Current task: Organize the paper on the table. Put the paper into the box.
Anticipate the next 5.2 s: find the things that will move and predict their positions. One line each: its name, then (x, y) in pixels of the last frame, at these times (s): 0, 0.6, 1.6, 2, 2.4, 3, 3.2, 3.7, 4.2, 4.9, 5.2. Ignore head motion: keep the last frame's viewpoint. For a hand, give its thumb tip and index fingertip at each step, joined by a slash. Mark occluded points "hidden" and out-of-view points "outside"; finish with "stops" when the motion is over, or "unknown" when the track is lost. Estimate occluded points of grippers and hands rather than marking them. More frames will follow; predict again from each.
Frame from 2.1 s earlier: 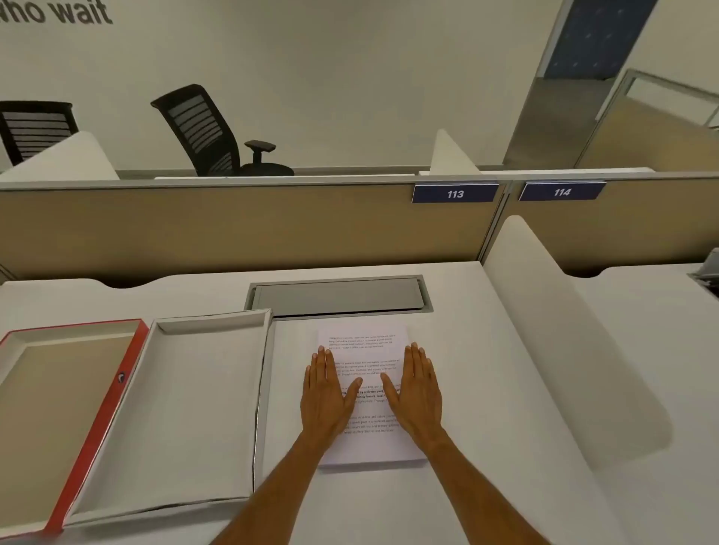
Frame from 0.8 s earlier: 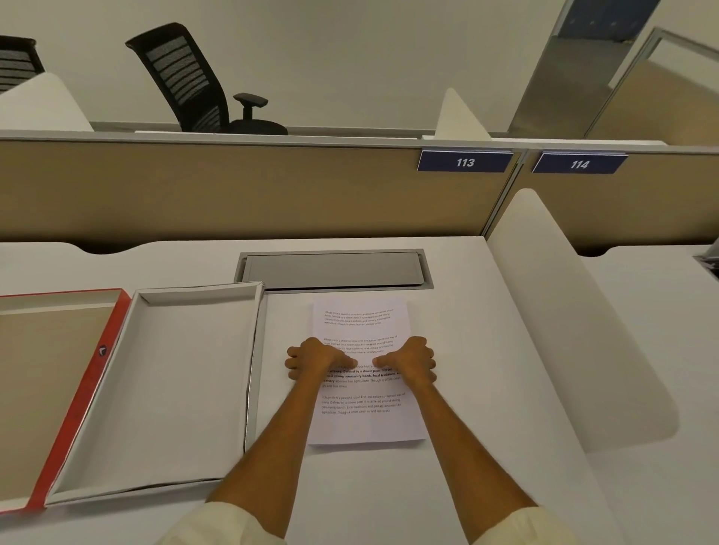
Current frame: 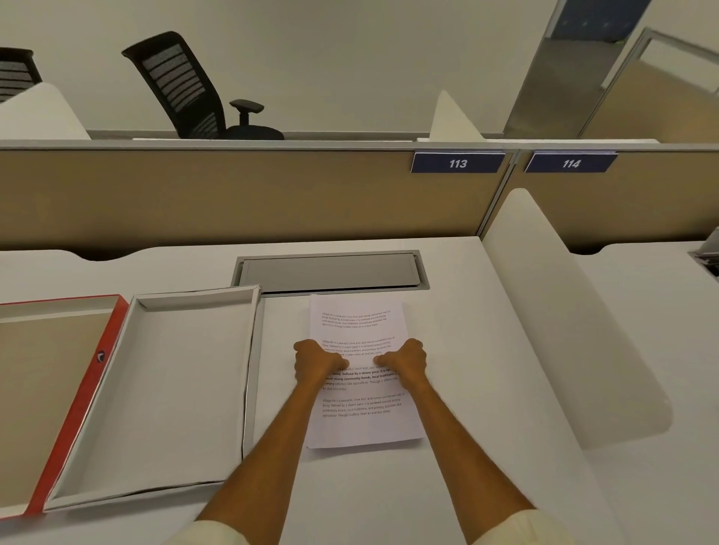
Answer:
stack of printed paper: (362, 367) (371, 337) (386, 346) (386, 345) (384, 339) (363, 340) (349, 349) (280, 354) (213, 364) (165, 373) (166, 377)
left hand: (350, 362)/(317, 351) (357, 331)/(322, 320) (369, 347)/(330, 320) (363, 341)/(333, 319) (363, 338)/(336, 319) (341, 328)/(312, 313) (328, 333)/(304, 319) (262, 338)/(243, 322) (194, 347)/(177, 336) (152, 364)/(138, 349) (155, 369)/(140, 355)
right hand: (374, 361)/(397, 352) (393, 328)/(419, 314) (397, 350)/(441, 322) (400, 342)/(439, 322) (402, 337)/(434, 323) (378, 322)/(412, 317) (363, 327)/(391, 320) (299, 331)/(324, 322) (229, 340)/(262, 331) (185, 356)/(215, 342) (190, 366)/(210, 353)

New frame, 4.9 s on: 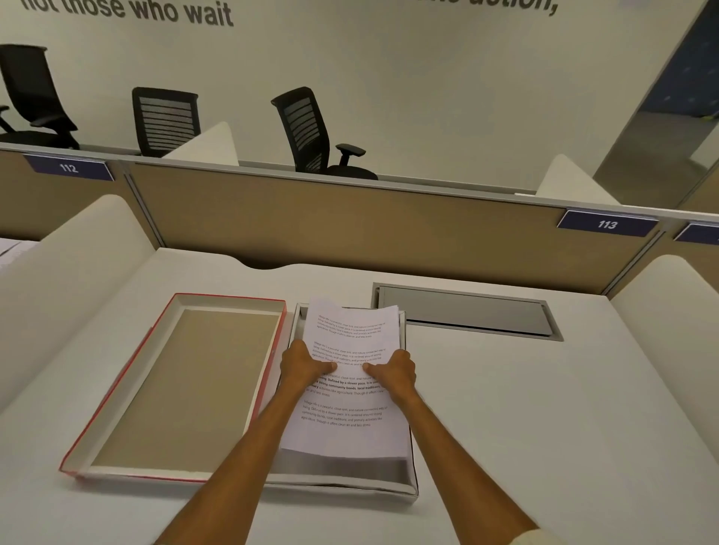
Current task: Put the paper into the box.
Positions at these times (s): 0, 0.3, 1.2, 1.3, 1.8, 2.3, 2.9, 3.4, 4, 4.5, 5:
stack of printed paper: (349, 378) (346, 382) (343, 388) stops
left hand: (337, 368)/(319, 352) (334, 373)/(317, 358) (329, 380)/(312, 366) (329, 380)/(310, 366) (331, 381)/(310, 365) (331, 382)/(304, 368) (327, 381)/(304, 375) (325, 374)/(309, 373) (352, 419)/(344, 416) (352, 421)/(343, 426) (352, 419)/(343, 423)
right hand: (363, 366)/(381, 358) (362, 376)/(373, 367) (371, 380)/(369, 375) (372, 382)/(371, 377) (374, 393)/(375, 381) (374, 392)/(385, 377) (379, 392)/(388, 380) (384, 361)/(389, 353) (354, 322)/(352, 316) (350, 318)/(347, 327) (351, 317)/(344, 324)

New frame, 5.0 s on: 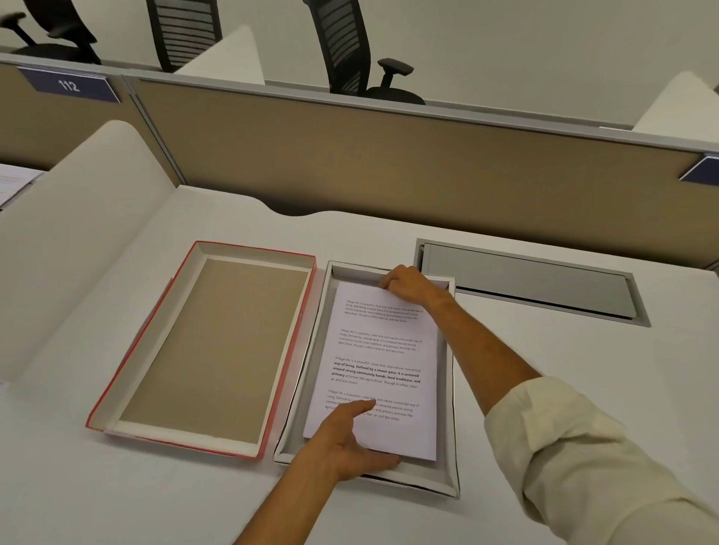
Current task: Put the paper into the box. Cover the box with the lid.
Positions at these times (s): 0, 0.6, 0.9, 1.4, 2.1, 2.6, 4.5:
red box lid: (218, 343) (218, 343) (218, 343) (218, 343) (225, 346) (202, 343) (272, 322)
left hand: (390, 415)/(378, 410) (384, 415)/(377, 410) (368, 404)/(373, 419) (213, 311)/(205, 297) (154, 350)/(141, 327) (99, 344)/(115, 311) unknown
right hand: (392, 283)/(383, 289) (394, 286)/(383, 293) (390, 279)/(379, 280) (307, 316)/(308, 288) (276, 360)/(279, 336) (280, 345)/(272, 344) (310, 257)/(309, 240)

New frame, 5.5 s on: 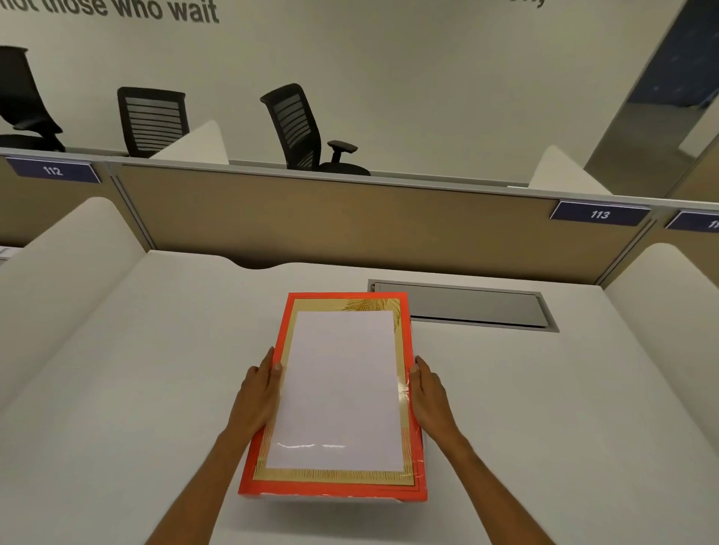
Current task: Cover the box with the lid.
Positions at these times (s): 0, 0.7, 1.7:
left hand: (279, 362)/(272, 347) (283, 359)/(274, 345) (318, 373)/(300, 343)
right hand: (412, 368)/(413, 358) (407, 369)/(407, 363) (363, 381)/(389, 350)

